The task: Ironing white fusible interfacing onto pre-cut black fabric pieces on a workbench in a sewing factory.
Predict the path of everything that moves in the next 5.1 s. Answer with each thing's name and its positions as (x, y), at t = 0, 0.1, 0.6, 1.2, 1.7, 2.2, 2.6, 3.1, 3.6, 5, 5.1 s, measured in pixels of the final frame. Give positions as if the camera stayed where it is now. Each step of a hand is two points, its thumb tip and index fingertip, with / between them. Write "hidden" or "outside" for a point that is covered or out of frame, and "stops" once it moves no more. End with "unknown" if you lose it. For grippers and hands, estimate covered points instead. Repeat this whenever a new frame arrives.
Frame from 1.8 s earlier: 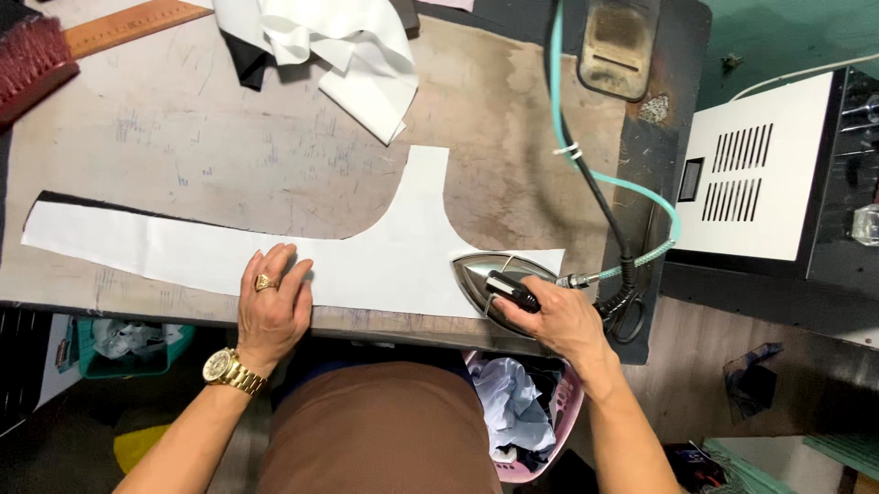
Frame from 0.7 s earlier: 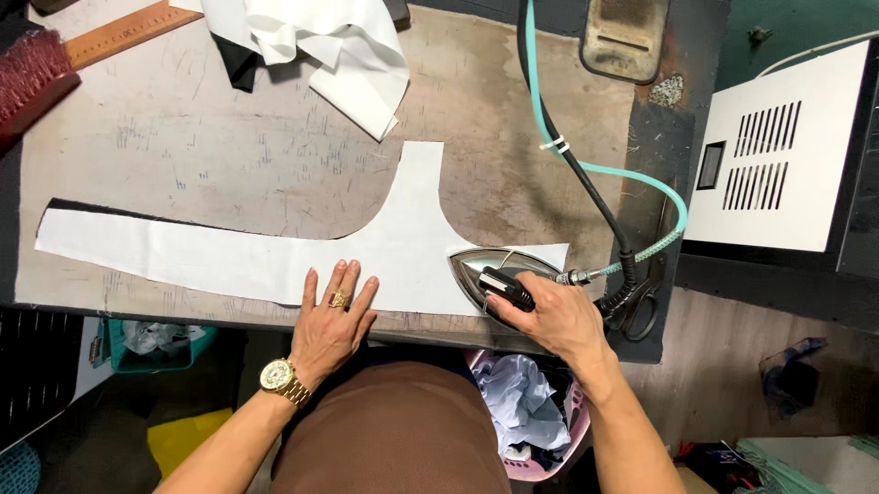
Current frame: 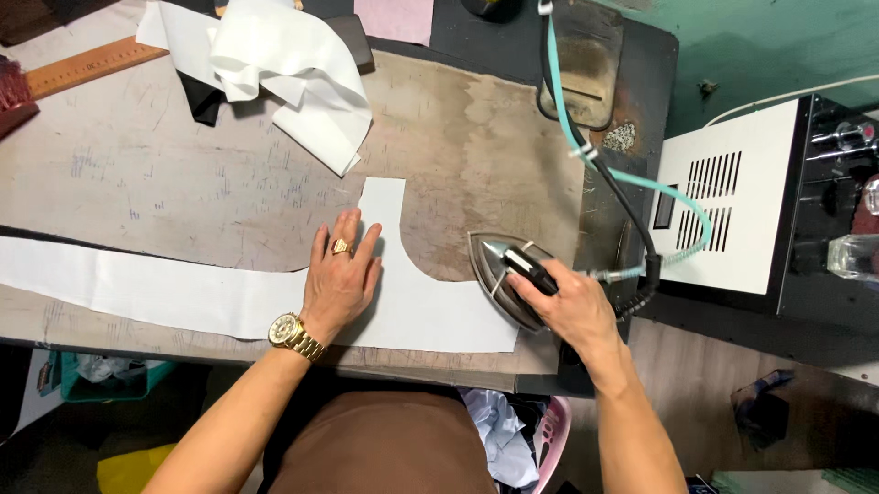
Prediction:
steam iron with black handle: (514, 274) (499, 253) (533, 205) (545, 189) (543, 188) (543, 185) (541, 185) (541, 183) (541, 185) (443, 196) (439, 244)
left hand: (377, 258)/(381, 226) (383, 258)/(385, 225) (389, 248)/(396, 218) (418, 99)/(415, 72) (331, 166)/(335, 144) (386, 208)/(381, 210) (376, 195)/(374, 196) (363, 203)/(365, 199) (327, 200)/(330, 194) (249, 288)/(252, 276) (240, 285)/(244, 272)
right hand: (512, 278)/(534, 274) (496, 266)/(520, 260) (531, 187)/(555, 200) (547, 163)/(567, 190) (545, 165)/(567, 192) (545, 159)/(565, 186) (544, 157)/(565, 185) (547, 156)/(564, 180) (546, 167)/(562, 184) (443, 160)/(468, 205) (454, 213)/(474, 246)

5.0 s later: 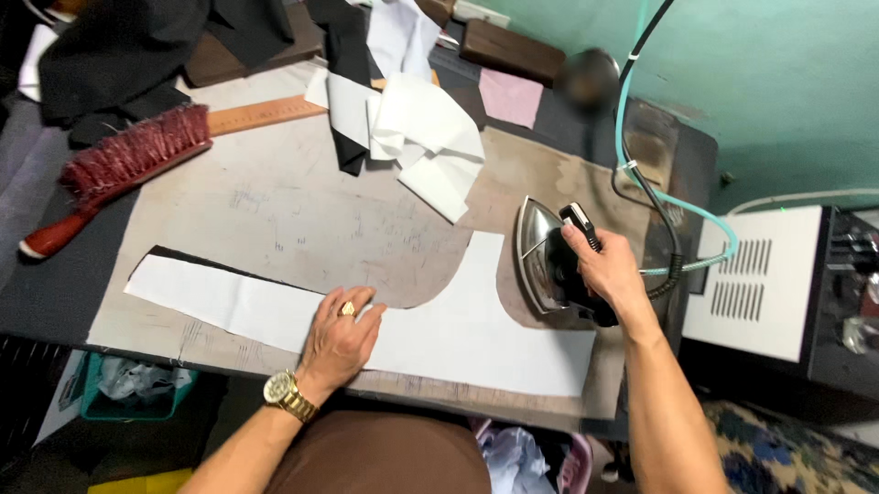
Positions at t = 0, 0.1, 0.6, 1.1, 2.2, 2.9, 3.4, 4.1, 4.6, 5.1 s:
steam iron with black handle: (556, 255) (545, 294) (526, 338) (542, 348) (519, 355) (517, 341) (532, 349) (506, 347) (508, 350) (504, 342)
left hand: (378, 318)/(383, 308) (369, 314)/(375, 304) (360, 340)/(372, 327) (387, 358)/(400, 334) (393, 360)/(411, 349) (384, 352)/(394, 343) (377, 349)/(386, 344) (400, 332)/(405, 327) (397, 327)/(404, 324) (386, 333)/(394, 327)
right hand: (563, 226)/(577, 265) (565, 270)/(577, 300) (531, 326)/(545, 344) (548, 340)/(560, 357) (529, 366)/(517, 341) (517, 338)/(539, 352) (536, 350)/(554, 360) (507, 349)/(526, 352) (506, 351)/(527, 354) (504, 341)/(523, 350)

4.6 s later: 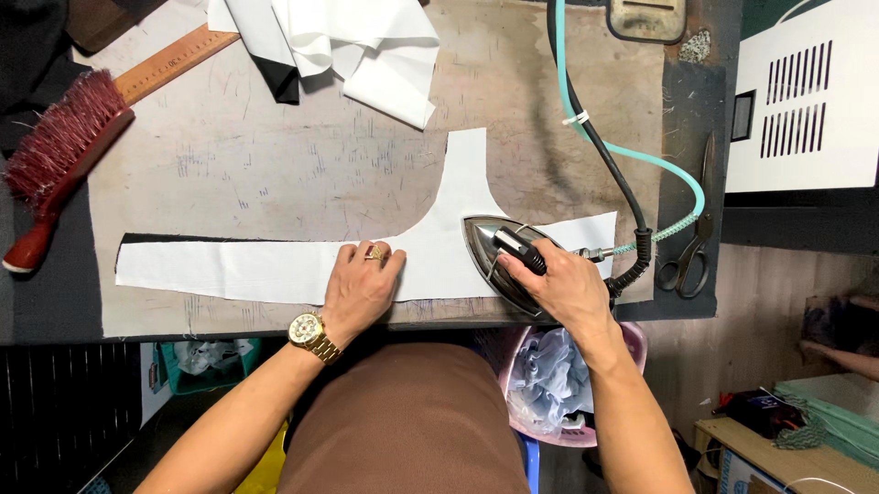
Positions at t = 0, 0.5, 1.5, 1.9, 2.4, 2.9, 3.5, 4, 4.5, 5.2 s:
steam iron with black handle: (510, 259) (503, 252) (466, 224) (474, 246) (467, 261) (451, 264) (430, 269) (424, 270) (402, 281) (385, 277)
left hand: (391, 264)/(398, 259) (382, 272)/(389, 264) (366, 279)/(372, 269) (372, 284)/(378, 278) (362, 285)/(370, 279) (341, 288)/(347, 275) (354, 305)/(367, 297) (336, 300)/(344, 276) (284, 297)/(283, 270) (265, 305)/(262, 270)
right hand: (505, 260)/(532, 258) (500, 251)/(528, 255) (460, 213)/(493, 229) (471, 245)/(506, 254) (458, 269)/(491, 267) (446, 281)/(479, 269) (428, 295)/(461, 279) (421, 295)/(454, 280) (397, 308)/(433, 290) (377, 299)/(415, 287)

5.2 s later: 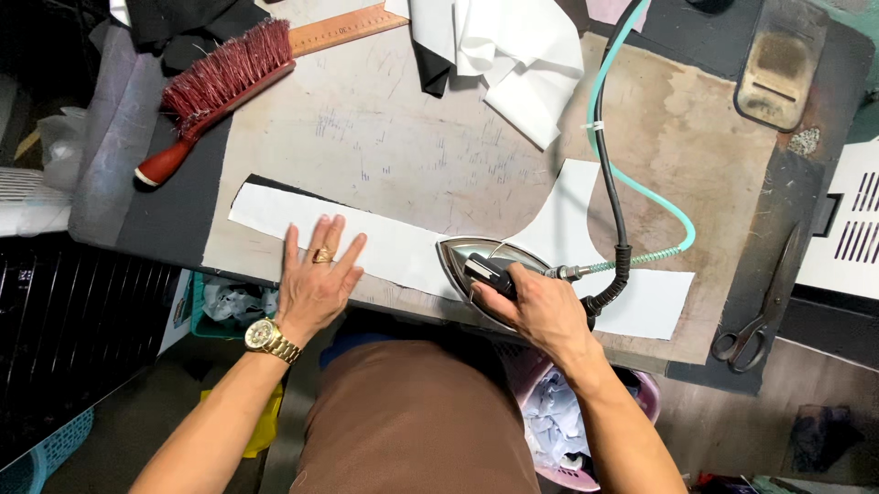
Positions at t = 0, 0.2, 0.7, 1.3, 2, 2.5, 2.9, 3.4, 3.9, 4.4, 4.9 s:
steam iron with black handle: (489, 274) (477, 273) (461, 272) (442, 279) (442, 276) (432, 269) (415, 270) (415, 269) stops
left hand: (362, 270)/(365, 236) (400, 291)/(412, 263) (357, 279)/(367, 249) (358, 280)/(366, 250) (318, 271)/(324, 234) (312, 265)/(319, 229) (290, 250)/(285, 209) (268, 252)/(274, 235) (274, 243)/(275, 219) (280, 243)/(280, 210) (312, 251)/(317, 215)
right hand: (481, 293)/(512, 291) (472, 292)/(506, 287) (454, 295)/(490, 289) (435, 304)/(474, 296) (434, 296)/(473, 294) (426, 291)/(466, 286) (407, 293)/(448, 288) (406, 293)/(449, 287) (407, 294)/(448, 288) (399, 290)/(442, 286) (397, 286)/(439, 283)

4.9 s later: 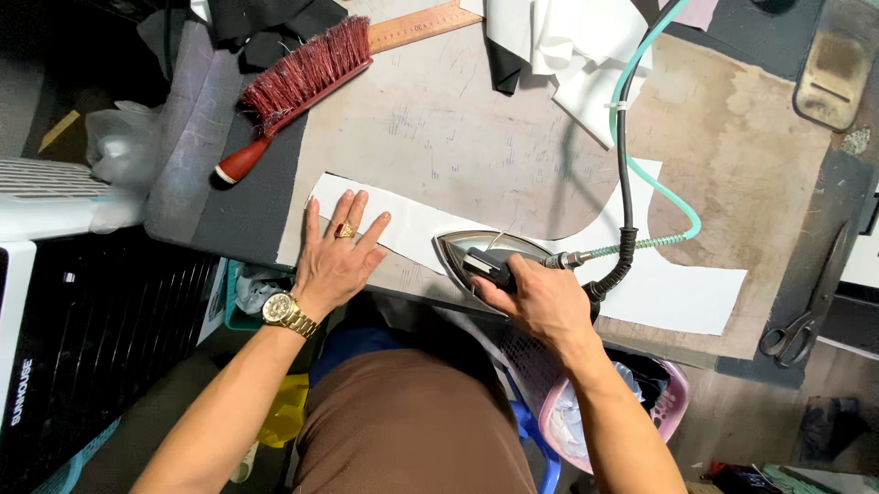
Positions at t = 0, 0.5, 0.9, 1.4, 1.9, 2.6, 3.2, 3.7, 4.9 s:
steam iron with black handle: (486, 265) (476, 264) (463, 255) (447, 242) (433, 236) (420, 227) (396, 226) (379, 215) (343, 198)
left hand: (385, 249)/(389, 213) (337, 236)/(337, 199) (327, 232)/(330, 195) (325, 232)/(330, 196) (317, 230)/(319, 196) (312, 226)/(318, 194) (315, 226)/(310, 187) (246, 209)/(244, 188) (173, 138)/(175, 118)
right hand: (477, 285)/(514, 281) (470, 286)/(505, 280) (454, 273)/(492, 273) (435, 256)/(474, 259) (413, 250)/(457, 253) (402, 244)/(444, 247) (376, 246)/(420, 242) (360, 234)/(404, 233) (307, 217)/(360, 210)

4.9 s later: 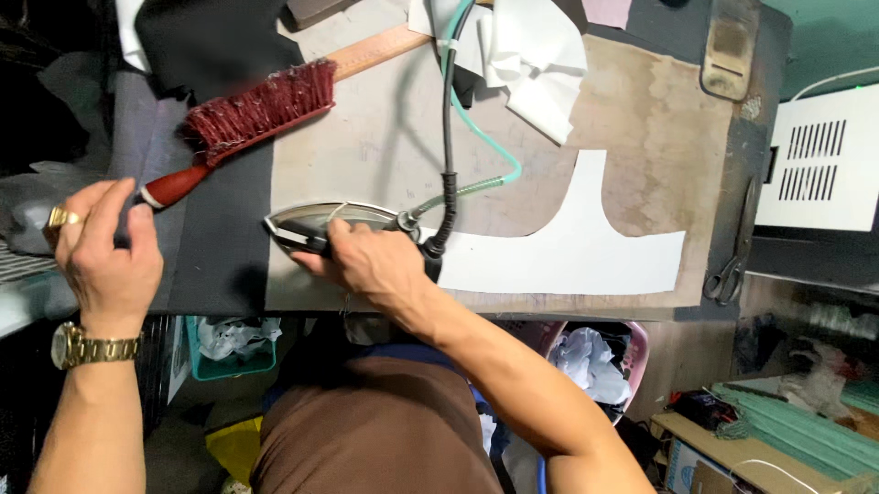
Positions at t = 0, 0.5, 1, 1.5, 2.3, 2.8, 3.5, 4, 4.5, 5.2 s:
steam iron with black handle: (330, 235) (488, 266) (343, 258) (281, 236) (350, 243) (300, 237) (287, 236) (284, 235) (293, 218) (493, 249)
left hand: (135, 204)/(133, 182) (168, 247)/(150, 227) (124, 251)/(113, 227) (110, 257)/(107, 230) (122, 252)/(119, 227) (123, 253)/(121, 226) (117, 258)/(103, 229) (118, 257)/(106, 230) (118, 257)/(106, 230) (280, 238)/(278, 223)
right hand: (297, 261)/(347, 243) (489, 283)/(514, 269) (332, 284)/(370, 264) (259, 251)/(314, 232) (344, 259)/(388, 250) (287, 257)/(331, 241) (272, 258)/(317, 238) (266, 259)/(315, 237) (266, 223)/(317, 220) (519, 261)/(544, 236)

